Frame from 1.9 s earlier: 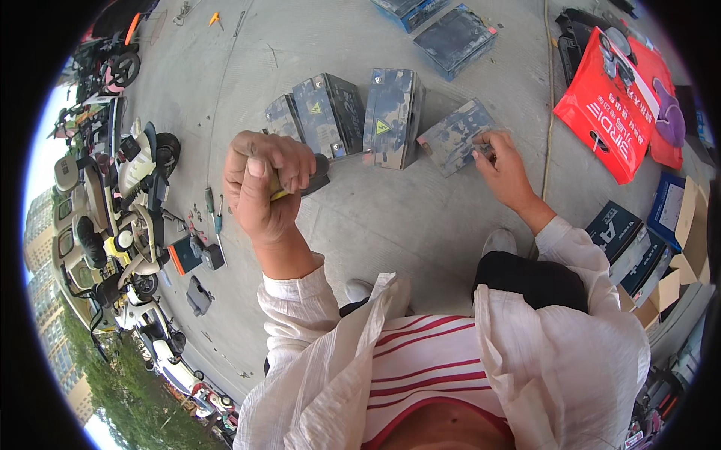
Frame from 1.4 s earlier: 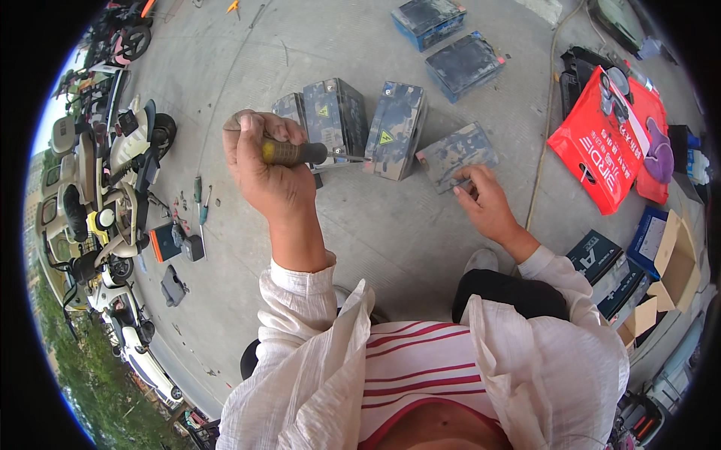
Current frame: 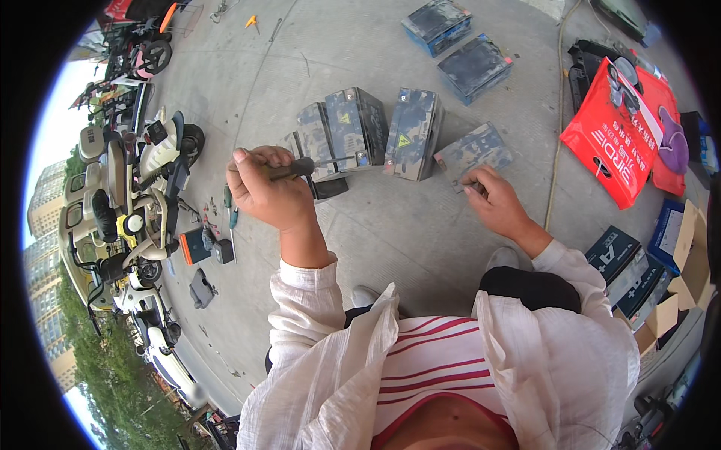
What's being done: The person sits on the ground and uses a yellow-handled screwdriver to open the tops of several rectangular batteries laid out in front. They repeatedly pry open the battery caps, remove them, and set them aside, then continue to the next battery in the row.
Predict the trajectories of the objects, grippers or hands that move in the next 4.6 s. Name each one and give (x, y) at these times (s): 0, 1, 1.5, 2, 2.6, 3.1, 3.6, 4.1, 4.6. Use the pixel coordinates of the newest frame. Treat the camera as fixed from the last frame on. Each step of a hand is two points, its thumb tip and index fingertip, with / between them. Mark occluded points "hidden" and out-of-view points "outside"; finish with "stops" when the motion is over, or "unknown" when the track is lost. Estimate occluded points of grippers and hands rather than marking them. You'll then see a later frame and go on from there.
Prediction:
yellow and black screwdriver: (297, 168) (287, 171) (291, 161) (296, 149) (344, 147) (313, 159) (317, 150) (310, 159) (314, 146)
left hand: (235, 152)/(258, 164) (219, 165)/(239, 171) (276, 139)/(272, 139) (322, 144)/(306, 124) (382, 154)/(370, 137) (384, 158)/(372, 147) (380, 159)/(367, 148) (360, 152)/(334, 138) (376, 151)/(354, 138)
right hand: (467, 191)/(466, 183) (468, 192)/(467, 185) (460, 186)/(458, 174) (281, 169)/(251, 147) (299, 183)/(291, 157) (311, 159)/(308, 133) (316, 151)/(318, 119) (304, 159)/(314, 132) (313, 152)/(317, 123)

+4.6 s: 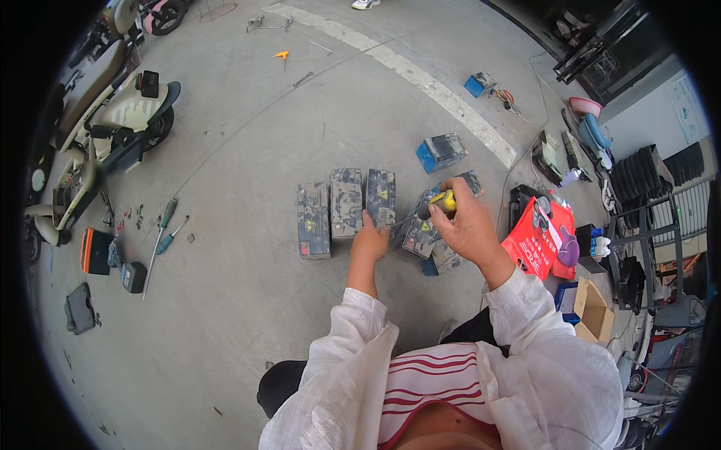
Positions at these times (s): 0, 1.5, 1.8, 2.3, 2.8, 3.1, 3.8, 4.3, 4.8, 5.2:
yellow and black screwdriver: (434, 205) (423, 212) (423, 214) (429, 209) (424, 216) (422, 217) (425, 214) (434, 208) (439, 201) (432, 204)
left hand: (387, 229)/(362, 212) (392, 235)/(363, 205) (391, 235)/(362, 205) (393, 236)/(364, 205) (390, 235)/(364, 205) (390, 235)/(365, 205) (391, 238)/(365, 207) (389, 236)/(365, 222) (399, 235)/(378, 229) (394, 236)/(375, 228)
right hand: (433, 208)/(444, 191) (430, 219)/(431, 192) (429, 222)/(429, 195) (433, 217)/(437, 193) (430, 220)/(429, 191) (430, 222)/(425, 197) (430, 216)/(432, 192) (438, 206)/(447, 186) (441, 199)/(453, 181) (434, 200)/(441, 182)

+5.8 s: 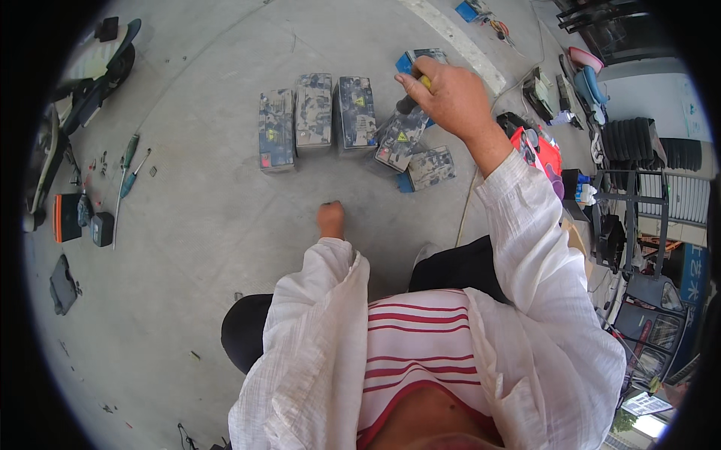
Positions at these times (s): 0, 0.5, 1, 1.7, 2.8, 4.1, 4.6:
yellow and black screwdriver: (410, 99) (420, 106) (417, 106) (437, 103) (421, 114) (433, 111) (429, 118)
left hand: (339, 204)/(333, 203) (405, 161)/(383, 141) (405, 169)/(377, 140) (382, 166)/(378, 140) (383, 141)/(375, 133) stops
right hand: (406, 83)/(420, 75) (424, 102)/(430, 85) (420, 100)/(420, 84) (425, 104)/(447, 97) (423, 115)/(435, 94) (431, 116)/(439, 96) (432, 125)/(447, 108)

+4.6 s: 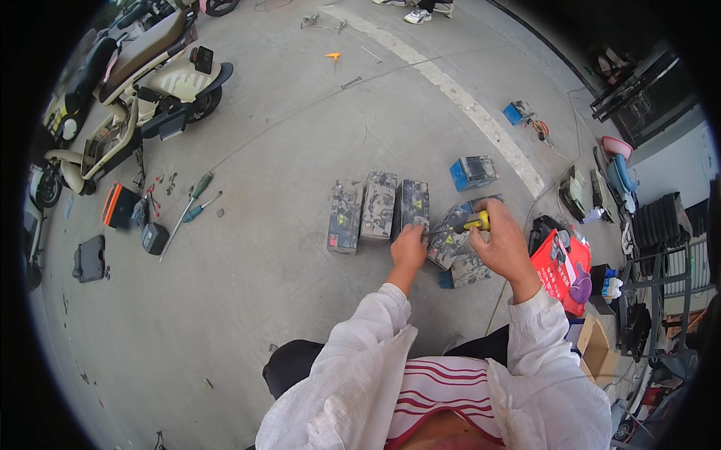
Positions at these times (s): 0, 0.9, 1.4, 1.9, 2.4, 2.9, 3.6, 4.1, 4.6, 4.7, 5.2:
yellow and black screwdriver: (469, 223) (468, 222) (473, 217) (469, 219) (472, 215) (475, 216) (472, 218) (475, 221) (493, 210) (499, 206) (484, 206)
left hand: (425, 240)/(422, 232) (423, 237)/(419, 228) (424, 236)/(419, 228) (425, 237)/(420, 228) (425, 237)/(419, 228) (425, 237)/(420, 228) (424, 237)/(420, 228) (424, 235)/(418, 226) (417, 215)/(415, 208) (409, 196)/(408, 190) (378, 183)/(383, 173)
right hand: (470, 228)/(483, 214) (464, 231)/(471, 210) (469, 223)/(480, 204) (467, 224)/(478, 205) (471, 223)/(480, 204) (473, 223)/(483, 206) (470, 224)/(481, 205) (478, 225)/(484, 207) (511, 210)/(515, 200) (527, 205)/(527, 199) (515, 208)/(509, 204)

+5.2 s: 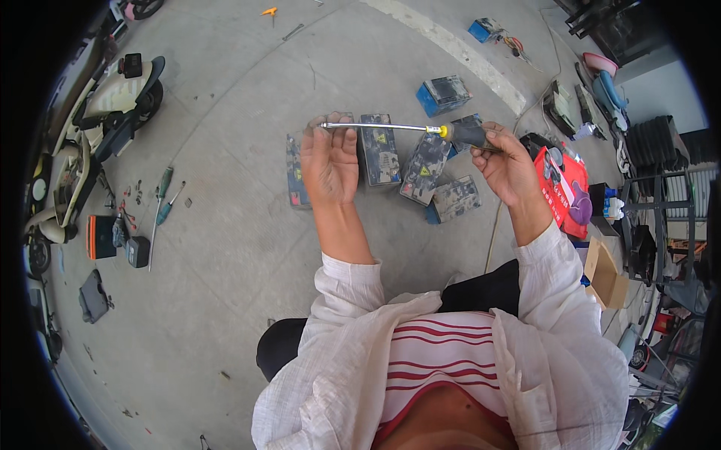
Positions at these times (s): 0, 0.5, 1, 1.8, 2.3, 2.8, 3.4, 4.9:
yellow and black screwdriver: (453, 133) (453, 135) (462, 131) (454, 160) (446, 158) (436, 156) (433, 137) (433, 147)
left hand: (314, 132)/(318, 119) (318, 129)/(322, 115) (329, 127)/(335, 120) (398, 173)/(403, 168) (402, 177)/(401, 171) (394, 179)/(398, 175) (387, 174)/(394, 171) (369, 182)/(381, 188)
right hand: (491, 130)/(484, 127) (487, 128)/(480, 139) (500, 134)/(495, 122) (467, 168)/(469, 144) (459, 166)/(459, 142) (451, 169)/(443, 148) (422, 144)/(434, 127) (432, 146)/(444, 130)

